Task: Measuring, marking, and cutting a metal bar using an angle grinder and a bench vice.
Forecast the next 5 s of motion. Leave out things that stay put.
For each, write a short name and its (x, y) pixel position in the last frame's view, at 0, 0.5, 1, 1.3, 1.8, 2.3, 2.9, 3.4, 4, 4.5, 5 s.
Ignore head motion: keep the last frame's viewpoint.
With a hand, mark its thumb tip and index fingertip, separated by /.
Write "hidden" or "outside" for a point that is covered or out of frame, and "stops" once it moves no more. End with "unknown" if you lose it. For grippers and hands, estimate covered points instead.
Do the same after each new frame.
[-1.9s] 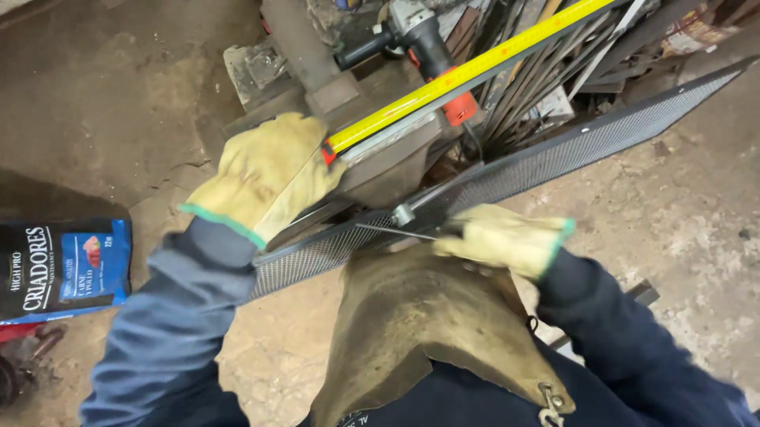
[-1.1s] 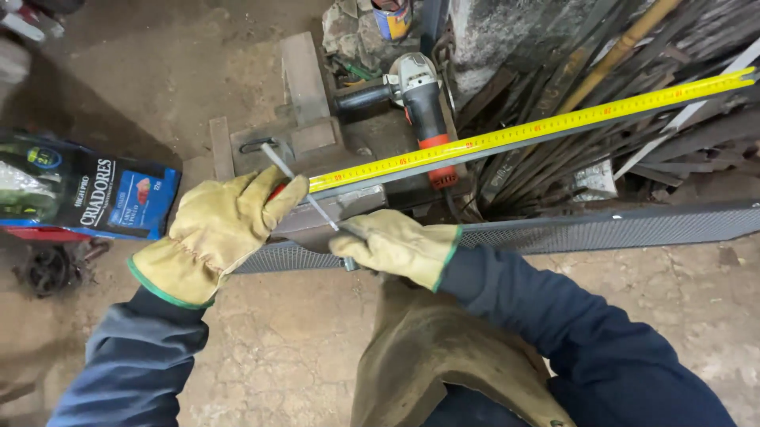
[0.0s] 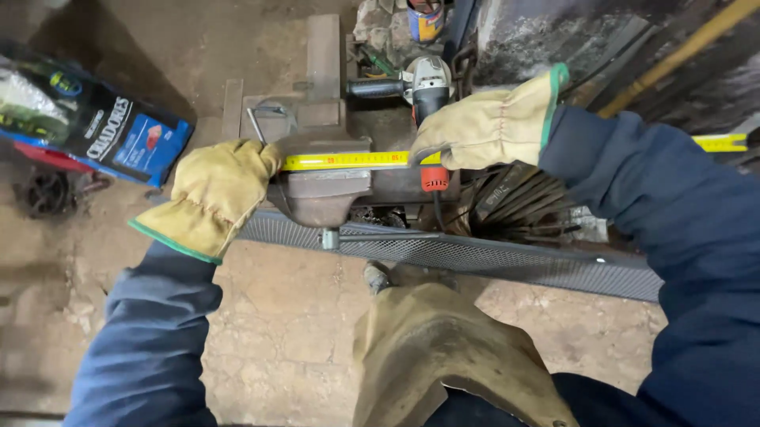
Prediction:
red tape measure with yellow blade: (278, 164) (277, 160) (317, 181) (345, 183) (347, 183) (346, 175) (348, 178) (348, 195) (347, 197) stops
thin metal scriber: (256, 128) (257, 123) (331, 221) (382, 256) (360, 282) (375, 242) (391, 217) (393, 213) (399, 214) (394, 218) (401, 215)
left hand: (263, 169)/(267, 155) (260, 168)/(268, 151) (345, 240)/(321, 231) (407, 287)/(385, 225) (378, 317)/(397, 298) (417, 210)/(412, 196) (420, 188)/(412, 172) (424, 188)/(414, 169) (425, 178)/(417, 166) (422, 185)/(413, 171) (429, 182)/(420, 167)
right hand: (450, 161)/(415, 156) (440, 118)/(407, 154) (442, 99)/(411, 143) (435, 93)/(406, 135) (444, 151)/(414, 154) (430, 149)/(399, 160) (494, 119)/(481, 146) (510, 108)/(515, 127) (509, 107)/(513, 125) (510, 118)/(503, 134) (510, 116)/(510, 136)

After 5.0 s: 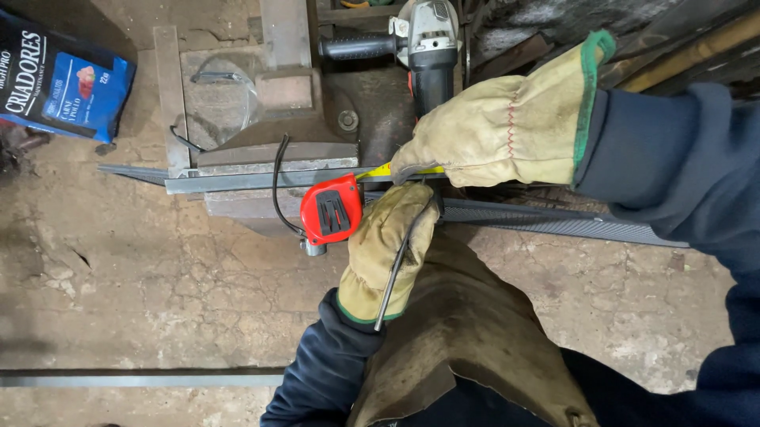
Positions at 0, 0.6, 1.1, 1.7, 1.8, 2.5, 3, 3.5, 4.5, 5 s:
red tape measure with yellow blade: (331, 210) (331, 207) (333, 202) (351, 195) (362, 213) (258, 326) (187, 262) (224, 196) (193, 136) (211, 130)
thin metal scriber: (400, 257) (417, 264) (434, 242) (350, 255) (363, 278) (237, 378) (126, 288) (151, 176) (26, 221) (65, 241)
steel try square: (173, 109) (173, 109) (173, 109) (173, 109) (173, 109) (173, 109) (173, 109) (173, 109) (161, 125) (184, 246)
clear safety glasses: (223, 97) (223, 97) (223, 97) (223, 97) (223, 97) (223, 97) (223, 97) (231, 108) (111, 157) (160, 150)
left hand: (435, 210)/(423, 192) (443, 207)/(429, 191) (439, 235)/(435, 214) (360, 239)/(335, 211) (373, 262)/(343, 232) (252, 371)/(221, 329) (136, 268)/(151, 248) (145, 160)/(147, 156) (33, 208)/(23, 196) (59, 207)/(64, 194)
right hand: (537, 98)/(534, 127) (542, 86)/(556, 116) (543, 102)/(528, 133) (473, 159)/(444, 134) (462, 242)/(416, 227) (275, 343)/(276, 328) (143, 306)/(128, 254) (189, 228)/(208, 200) (153, 223)/(158, 186) (184, 305)/(172, 269)

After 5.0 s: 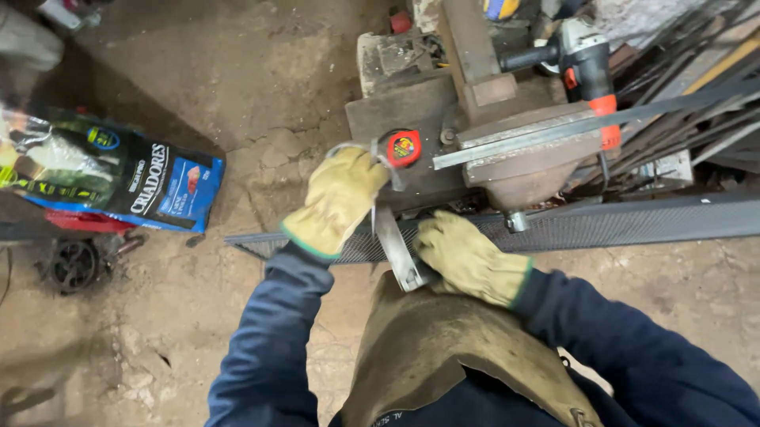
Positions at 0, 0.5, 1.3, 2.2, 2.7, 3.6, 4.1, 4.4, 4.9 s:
thin metal scriber: (373, 213) (427, 189) (660, 273) (668, 188) (673, 131) (693, 96) (714, 96) (708, 151) (699, 229)
steel try square: (395, 249) (478, 277) (757, 180) (658, 47) (647, 46) (652, 42) (663, 33) (677, 30) (715, 38)
clear safety glasses: (378, 164) (427, 150) (412, 129) stops
left hand: (374, 182)/(380, 170) (432, 169)/(442, 148) (665, 285)/(650, 269) (652, 162)/(665, 155) (674, 128)/(653, 121) (665, 154)/(717, 97) (705, 124)/(739, 95) (664, 148)/(695, 161) (719, 203)/(675, 184)
right hand: (436, 284)/(422, 250) (555, 344)/(535, 302) outside (748, 128)/(693, 83) (739, 88)/(678, 97) (732, 118)/(672, 94) (736, 113)/(684, 84) (743, 95)/(692, 75) (748, 160)/(726, 134)

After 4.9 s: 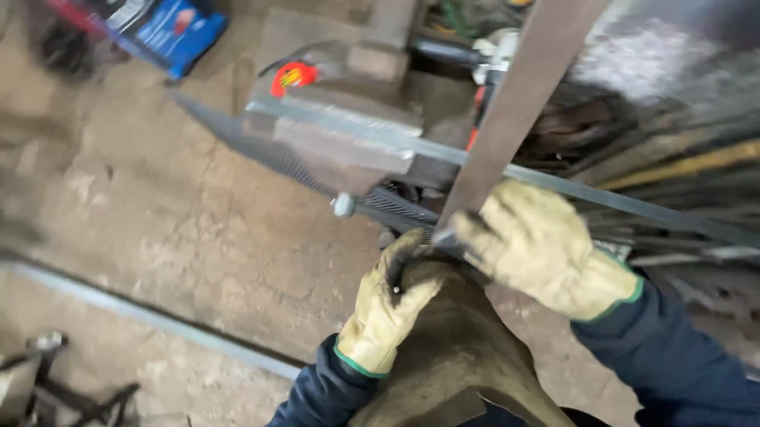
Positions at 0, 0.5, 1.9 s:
thin metal scriber: (397, 285) (198, 283) (250, 96)
steel try square: (511, 113) (153, 183) (244, 47)
clear safety glasses: (303, 59) (303, 59) (291, 220)
left hand: (427, 273)/(417, 238) (199, 250)/(213, 250) (246, 105)/(252, 92)
right hand: (474, 251)/(458, 214) (297, 301)/(293, 270) (223, 282)/(229, 253)

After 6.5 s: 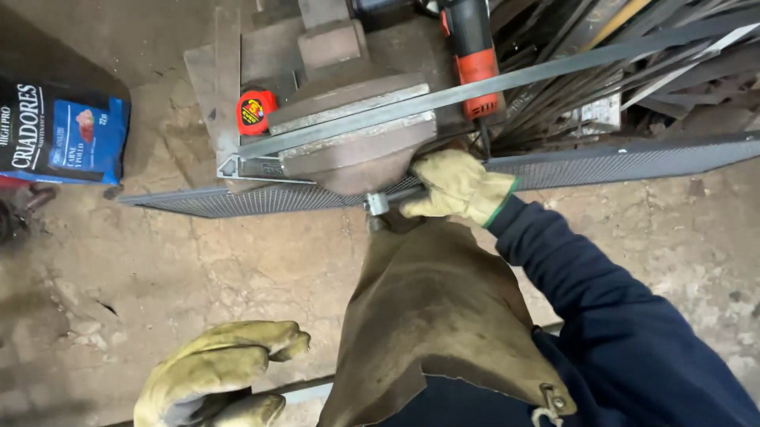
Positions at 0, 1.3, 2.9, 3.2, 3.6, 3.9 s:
orange and black angle grinder: (471, 42) (573, 119) (601, 246) (544, 221) (547, 170) (543, 162)
left hand: (274, 395)/(254, 364) (537, 383)/(525, 344) (691, 348)/(664, 325) (605, 248)/(568, 224) (572, 190)/(556, 169) (535, 179)/(557, 172)
right hand: (408, 212)/(424, 176) (566, 160)/(567, 133) (626, 298)/(609, 325) outside/(704, 262) (670, 47)/(705, 37) (685, 38)/(726, 30)

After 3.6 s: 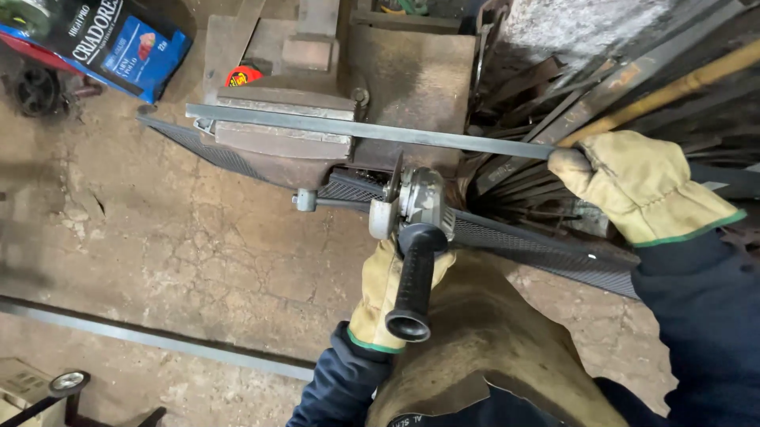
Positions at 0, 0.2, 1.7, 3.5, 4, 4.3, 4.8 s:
orange and black angle grinder: (418, 231) (418, 223) (421, 241) (431, 219) stops
left hand: (425, 256)/(428, 234) (402, 235)/(425, 237) (425, 249)/(432, 246) (424, 237)/(436, 218) (398, 222)/(438, 222) (455, 248)/(442, 223) (430, 232)/(436, 220)
right hand: (552, 168)/(594, 173) (557, 164)/(601, 173) (566, 166)/(599, 169) (563, 169)/(591, 172) (567, 165)/(603, 163) stops

